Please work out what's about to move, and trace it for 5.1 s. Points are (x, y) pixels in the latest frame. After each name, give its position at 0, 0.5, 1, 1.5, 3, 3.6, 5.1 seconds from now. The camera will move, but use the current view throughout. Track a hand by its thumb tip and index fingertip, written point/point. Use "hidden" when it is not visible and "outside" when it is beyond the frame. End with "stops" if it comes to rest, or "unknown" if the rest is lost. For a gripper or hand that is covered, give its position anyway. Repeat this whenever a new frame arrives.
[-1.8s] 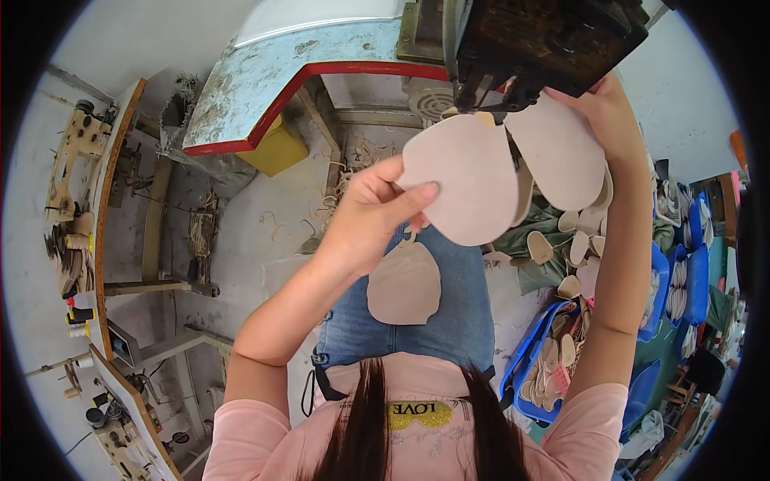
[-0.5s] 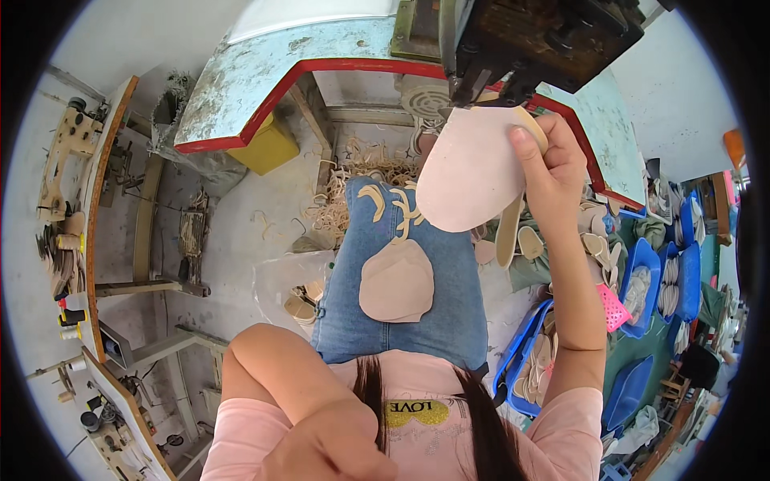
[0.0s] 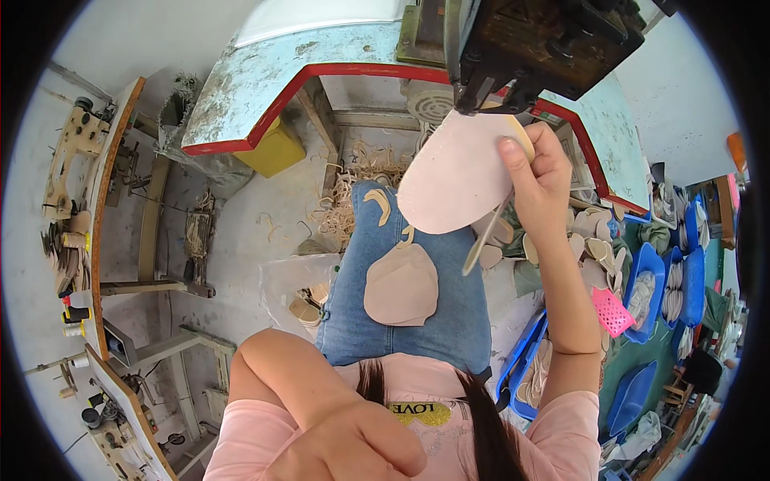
stack of beige insoles: (401, 286) (401, 286) (401, 286) (401, 286) (401, 286) (403, 287) (419, 297)
beige insole: (460, 172) (439, 165) (423, 165) (460, 185) hidden hidden hidden
beige insole: (484, 238) (459, 228) (445, 213) (557, 192) (474, 169) (473, 258) (351, 249)
beige insole: hidden hidden hidden hidden (490, 225) hidden (397, 257)
left hand: outside (365, 450)/(360, 453) (448, 135)/(448, 141) (440, 151)/(447, 155) (410, 146)/(431, 168) (406, 246)/(389, 252) (415, 323)/(409, 273)
right hand: (504, 142)/(507, 149) (490, 149)/(488, 158) (465, 195)/(456, 171) (564, 146)/(562, 143) (509, 138)/(518, 145) (466, 222)/(478, 221) (542, 47)/(540, 45)

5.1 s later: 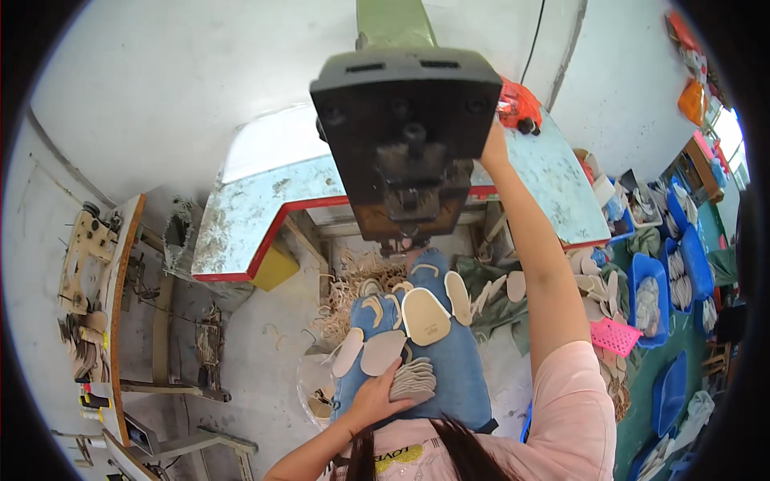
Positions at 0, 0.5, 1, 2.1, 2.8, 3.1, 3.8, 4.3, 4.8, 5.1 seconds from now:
stack of beige insoles: (413, 381) (411, 380) (412, 385) (345, 338) (313, 378) (326, 405) hidden hidden hidden hidden
beige insole: (348, 351) (348, 351) (348, 351) (348, 351) (348, 351) (334, 351) (376, 364) (398, 337) (428, 294) (405, 289)
beige insole: (383, 351) (383, 351) (383, 351) (383, 351) (383, 351) (400, 344) (427, 394) (445, 371) (489, 325) (461, 321)
white elastic band: hidden hidden (547, 139) (402, 321) hidden hidden hidden hidden hidden hidden
left hand: (412, 403)/(399, 363) (407, 399)/(396, 371) (407, 404)/(400, 374) (332, 348)/(340, 328) (300, 380)/(314, 373) (321, 404)/(326, 404) (344, 372)/(341, 372) (395, 335)/(403, 329) (410, 278)/(420, 270) (392, 273)/(402, 267)
right hand: (476, 129)/(474, 127) (500, 66)/(500, 67) (548, 138)/(541, 122) (441, 304)/(430, 296) (351, 392)/(341, 373) (352, 344)/(354, 329) (416, 384)/(394, 370) (454, 360)/(443, 343) (513, 303)/(509, 303) (484, 301)/(483, 301)

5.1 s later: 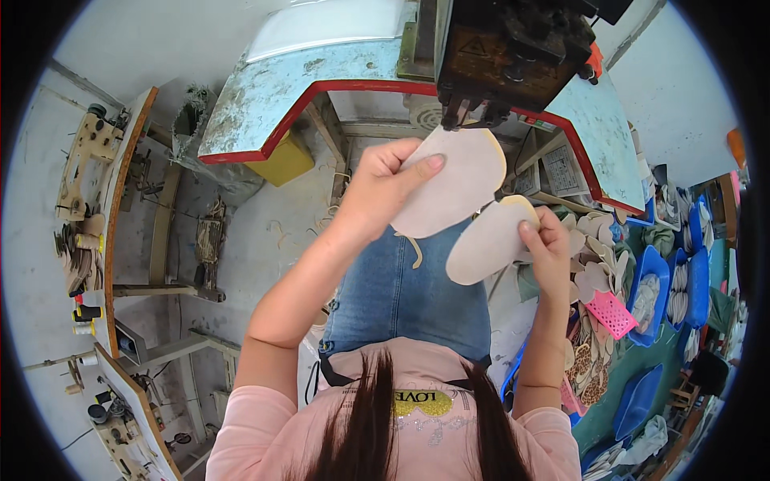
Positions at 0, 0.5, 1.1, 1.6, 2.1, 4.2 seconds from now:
beige insole: (450, 182) (439, 189) (442, 185) (477, 182) (421, 169) (388, 396)
beige insole: (491, 240) (501, 239) (532, 165) (540, 148) (517, 155) (641, 278)
left hand: (439, 160)/(448, 158) (425, 170)/(434, 165) (412, 186)/(419, 170) (459, 209)/(464, 191) (385, 176)/(390, 163) outside
right hand: (523, 223)/(520, 223) (525, 210)/(522, 207) (532, 114)/(527, 107) (521, 86)/(513, 71) (505, 88)/(498, 82) unknown

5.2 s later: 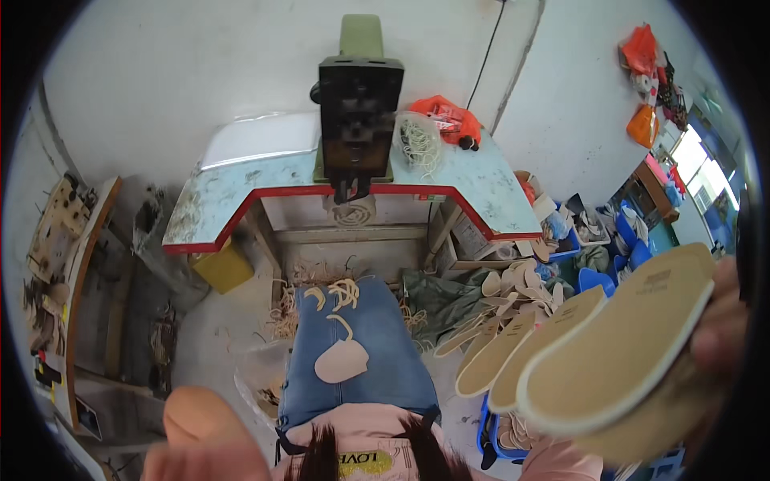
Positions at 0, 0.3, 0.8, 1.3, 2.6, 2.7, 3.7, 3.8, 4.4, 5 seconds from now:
beige insole: (620, 343) (359, 292) (347, 233) (347, 203) (326, 204) (332, 206) (345, 335) (338, 326) stops
beige insole: hidden hidden hidden (438, 276) (407, 225) (404, 216) (378, 237) (368, 237) (339, 241) (360, 247)
beige insole: hidden hidden hidden hidden hidden hidden hidden hidden (387, 304) (429, 231)
left hand: outside (354, 335)/(353, 292) (367, 268)/(374, 265) (373, 237)/(383, 240) (342, 252)/(347, 245) (349, 258)/(354, 249) (357, 340)/(356, 326) (352, 322)/(349, 307) (348, 233)/(354, 236) (346, 252)/(353, 247)
right hand: (620, 364)/(638, 321) (439, 244)/(451, 261) (395, 261)/(403, 265) (451, 260)/(453, 257) (416, 198)/(417, 196) (411, 186)/(410, 183) (396, 215)/(400, 211) (392, 219)/(397, 218) (398, 285)/(396, 280) (416, 192)/(417, 192)

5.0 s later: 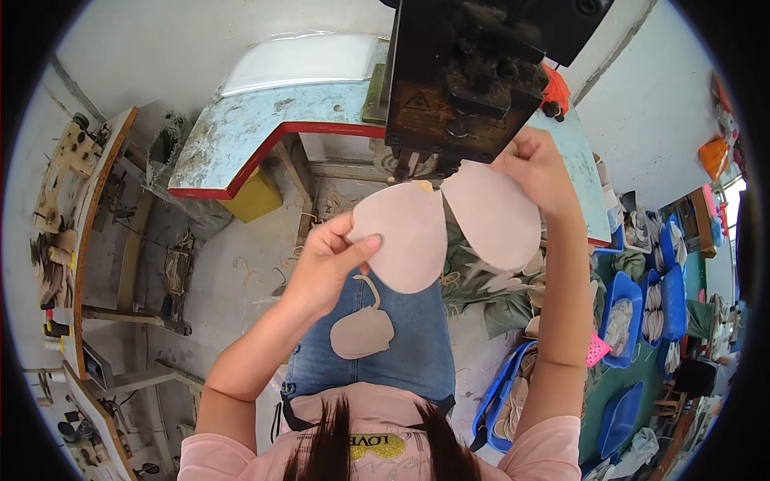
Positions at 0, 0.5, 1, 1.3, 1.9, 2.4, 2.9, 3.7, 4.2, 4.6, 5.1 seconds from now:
beige insole: (402, 234) (383, 224) (365, 335) (359, 333) (359, 333) (359, 333) (359, 333) hidden hidden hidden hidden
beige insole: (493, 214) (479, 205) (436, 227) (419, 236) (383, 232) (394, 235) (388, 226) (360, 331) stops
beige insole: hidden hidden (470, 270) (427, 292) (430, 269) (485, 219) (468, 207) (408, 225) (382, 237) (396, 238) (418, 233)
beige insole: hidden hidden hidden hidden hidden hidden hidden (442, 270) (463, 274) (495, 229) (485, 203)
left hand: (376, 233)/(385, 223) (350, 224)/(356, 206) (370, 308)/(374, 289) (391, 204)/(403, 220) (391, 211)/(397, 210) (374, 227)/(383, 214) (355, 231)/(360, 219) (370, 212)/(383, 217) (388, 211)/(395, 213) (376, 220)/(384, 216) (394, 249)/(403, 229)
right hand: (486, 158)/(483, 154) (466, 137)/(457, 121) (455, 184)/(461, 177) (455, 202)/(464, 213) (448, 266)/(443, 250) (484, 169)/(488, 167) (465, 142)/(457, 130) (440, 200)/(450, 205) (477, 259)/(474, 248) (497, 188)/(496, 185) (475, 140)/(471, 136)

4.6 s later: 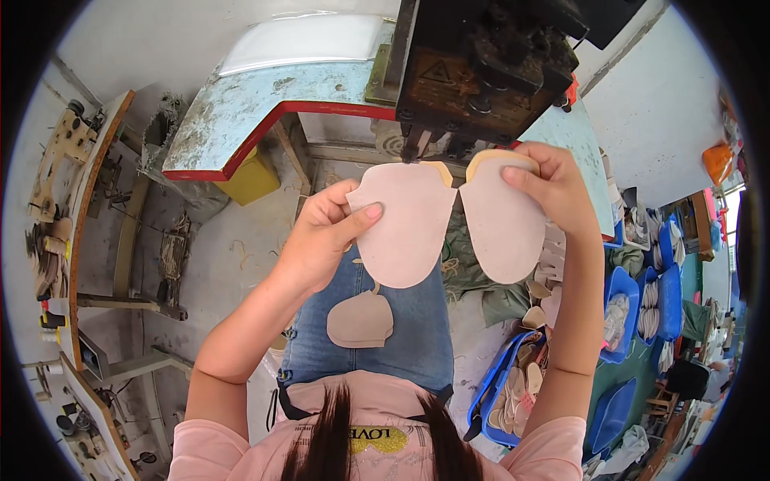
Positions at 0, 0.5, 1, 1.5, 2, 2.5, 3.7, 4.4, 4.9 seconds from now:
beige insole: (404, 222) (426, 218) (360, 179) (358, 319) (358, 319) (358, 319) (358, 319) hidden hidden
beige insole: (503, 216) (494, 189) (471, 204) (436, 211) (390, 212) (386, 210) (420, 220) (362, 321) (364, 321)
chain of linked beige insoles: hidden hidden hidden hidden (432, 242) (436, 261) (494, 191) (452, 258) (433, 345)
left hand: (379, 203)/(387, 198) (398, 234)/(407, 213) (325, 168)/(323, 144) (368, 281)/(373, 262) (399, 184)/(404, 190) (400, 184)/(401, 189) (394, 234)/(402, 215) (359, 307)/(363, 293) (365, 367)/(382, 355)
right hand: (506, 174)/(505, 171) (486, 123)/(481, 119) (472, 149)/(469, 133) (456, 179)/(466, 181) (438, 235)/(437, 210) (461, 260)/(460, 248) (487, 117)/(478, 108) (456, 214)/(455, 213) (529, 266)/(541, 265)

